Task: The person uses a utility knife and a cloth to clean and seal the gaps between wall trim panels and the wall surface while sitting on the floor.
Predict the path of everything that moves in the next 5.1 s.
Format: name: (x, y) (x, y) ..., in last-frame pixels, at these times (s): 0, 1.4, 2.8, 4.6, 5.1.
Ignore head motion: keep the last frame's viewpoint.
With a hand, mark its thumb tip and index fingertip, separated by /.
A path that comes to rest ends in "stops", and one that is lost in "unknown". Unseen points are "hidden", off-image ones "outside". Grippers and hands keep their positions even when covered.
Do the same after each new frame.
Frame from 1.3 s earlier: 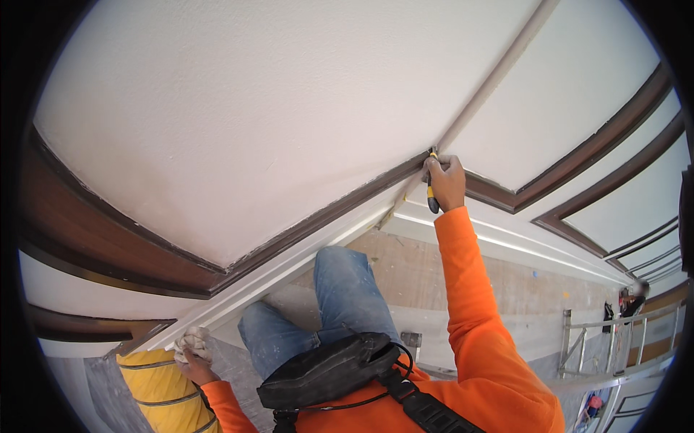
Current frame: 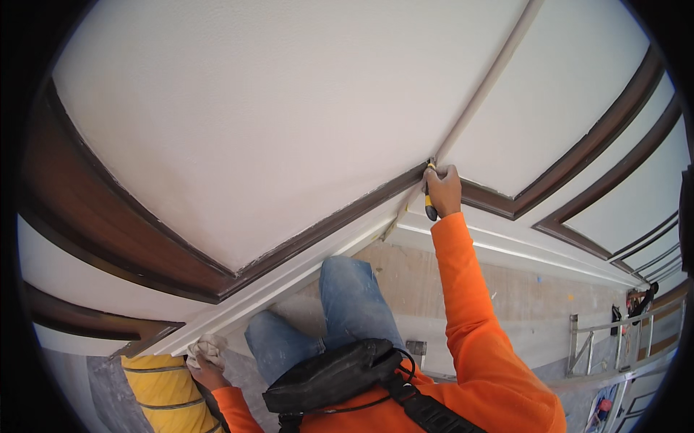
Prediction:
yellow and black utility knife: (430, 194) (331, 309) (346, 307) (346, 307) (341, 312)
white cloth rag: (207, 351) (175, 343) (118, 362) (141, 344) (140, 344)
left hand: (194, 350)/(193, 348) (172, 350)/(168, 338) (117, 361)/(114, 363) (135, 346)/(132, 338) (132, 346)/(129, 341)
right hand: (429, 168)/(434, 174) (307, 296)/(309, 301) (339, 300)/(341, 305) (338, 298)/(338, 303) (333, 306)/(334, 309)

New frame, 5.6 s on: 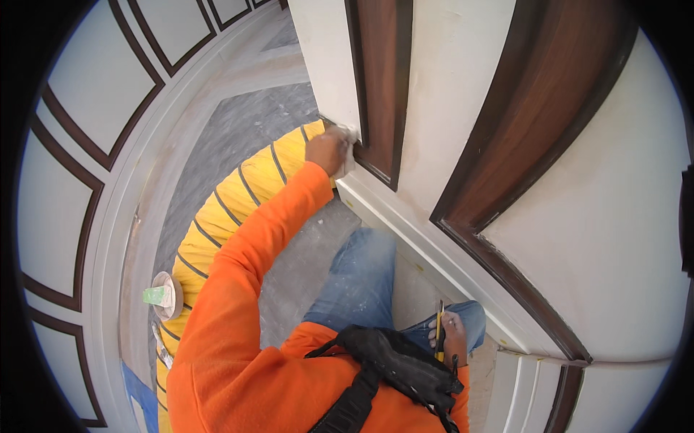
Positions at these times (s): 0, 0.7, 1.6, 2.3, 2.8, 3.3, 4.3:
yellow and black utility knife: (439, 333) (386, 265) (351, 216) (334, 188) (325, 189) (321, 191) (319, 191)
white cloth rag: (345, 149) hidden hidden hidden (324, 89) stops
left hand: (342, 137)/(341, 135) (311, 79)/(327, 79) (320, 81)/(332, 81) (318, 89)/(342, 82) (317, 98)/(339, 88) stops
right hand: (445, 314)/(439, 316) (392, 243)/(387, 244) (365, 188)/(352, 197) (353, 168)/(350, 171) (353, 163)/(354, 165) (350, 164)/(349, 167) (349, 165)/(347, 168)

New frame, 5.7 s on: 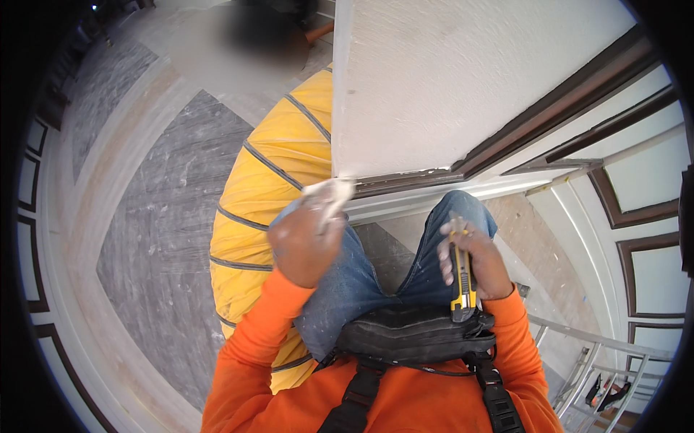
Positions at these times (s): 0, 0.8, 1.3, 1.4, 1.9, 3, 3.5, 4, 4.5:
yellow and black utility knife: (462, 272) (429, 248) (433, 248) (428, 248) (422, 251) (421, 246) (423, 245) (408, 253) (406, 254)
white cloth rag: (329, 198) (327, 157) (329, 162) stops
left hand: (331, 207)/(333, 189) (346, 173)/(332, 137) (348, 181)/(337, 144) (349, 180)/(337, 145) (355, 179)/(341, 144) stops
right hand: (455, 231)/(443, 229) (425, 206)/(418, 201) (433, 204)/(428, 197) (428, 204)/(424, 197) (426, 205)/(423, 198) (426, 202)/(424, 196) (425, 204)/(423, 195) (411, 207)/(410, 199) (406, 209)/(404, 201)

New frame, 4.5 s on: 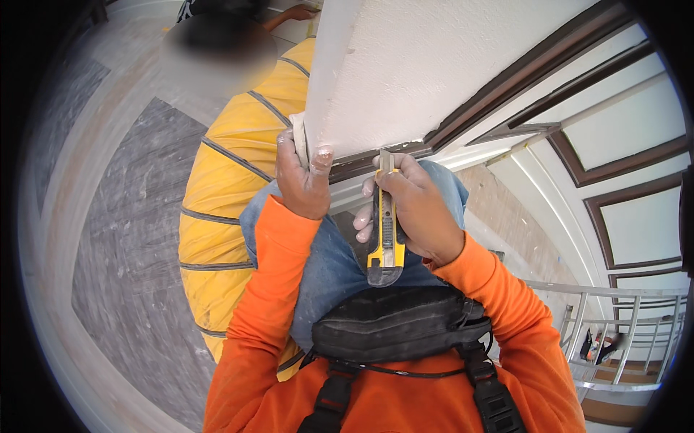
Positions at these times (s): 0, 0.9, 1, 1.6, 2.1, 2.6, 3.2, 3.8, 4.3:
yellow and black utility knife: (386, 221) (384, 224) (387, 222) (393, 221) (396, 216) (393, 220) (446, 209) (446, 208) (451, 205)
white cloth rag: (299, 137) (299, 138) (299, 138) (297, 138) (297, 137) (291, 136) (320, 167) stops
left hand: (330, 146)/(306, 122) (329, 146)/(305, 121) (328, 146)/(305, 120) (324, 146)/(305, 123) (321, 147)/(304, 122) (308, 142)/(296, 119) (344, 190)/(350, 160) (338, 183)/(347, 152) (320, 192)/(331, 157)
right hand: (381, 174)/(376, 168) (378, 174)/(375, 170) (379, 173)/(375, 170) (387, 173)/(382, 167) (393, 169)/(388, 162) (388, 172)/(381, 166) (448, 175)/(437, 170) (448, 177)/(438, 173) (455, 173)/(442, 169)

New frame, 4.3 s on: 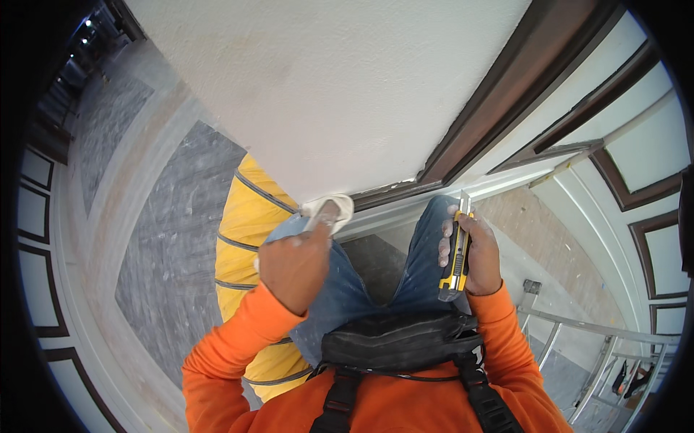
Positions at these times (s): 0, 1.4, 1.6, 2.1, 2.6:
yellow and black utility knife: (458, 249) (428, 253) (426, 250) (424, 258) (423, 251)
white cloth rag: (323, 214) (374, 235) (379, 237) (390, 233) (389, 225)
left hand: (320, 236)/(328, 205) (381, 223)/(380, 231) (388, 234)/(377, 237) (387, 227)/(388, 223) (394, 221)/(396, 217)
right hand: (463, 214)/(450, 210) (411, 255)/(407, 251) (411, 247)/(409, 235) (410, 237)/(404, 215) (409, 225)/(403, 206)

